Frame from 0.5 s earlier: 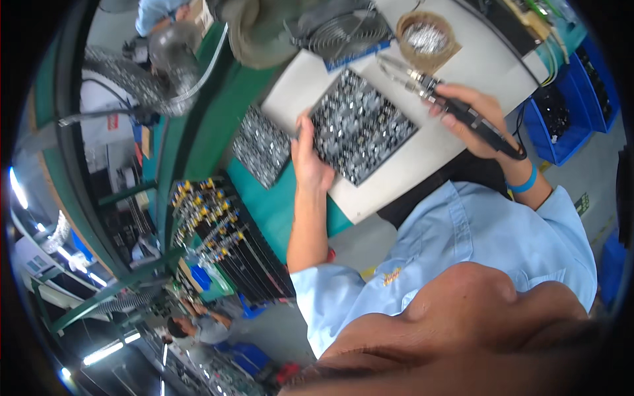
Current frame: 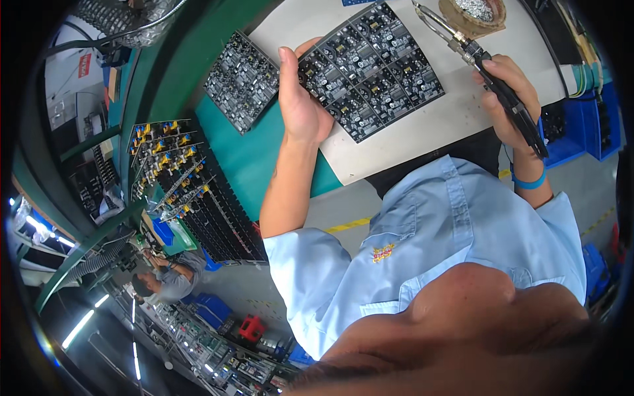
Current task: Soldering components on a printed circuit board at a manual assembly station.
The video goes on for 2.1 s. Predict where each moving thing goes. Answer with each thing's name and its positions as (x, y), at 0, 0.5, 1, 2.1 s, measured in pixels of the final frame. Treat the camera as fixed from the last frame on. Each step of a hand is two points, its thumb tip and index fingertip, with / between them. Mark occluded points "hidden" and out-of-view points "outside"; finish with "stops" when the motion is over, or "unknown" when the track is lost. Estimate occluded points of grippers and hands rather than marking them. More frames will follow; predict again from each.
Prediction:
black printed circuit board panel: (369, 71) (366, 72) (368, 70) (344, 61)
left hand: (275, 52)/(325, 40) (285, 49)/(324, 37) (343, 84)/(327, 40) (325, 56)/(303, 35)

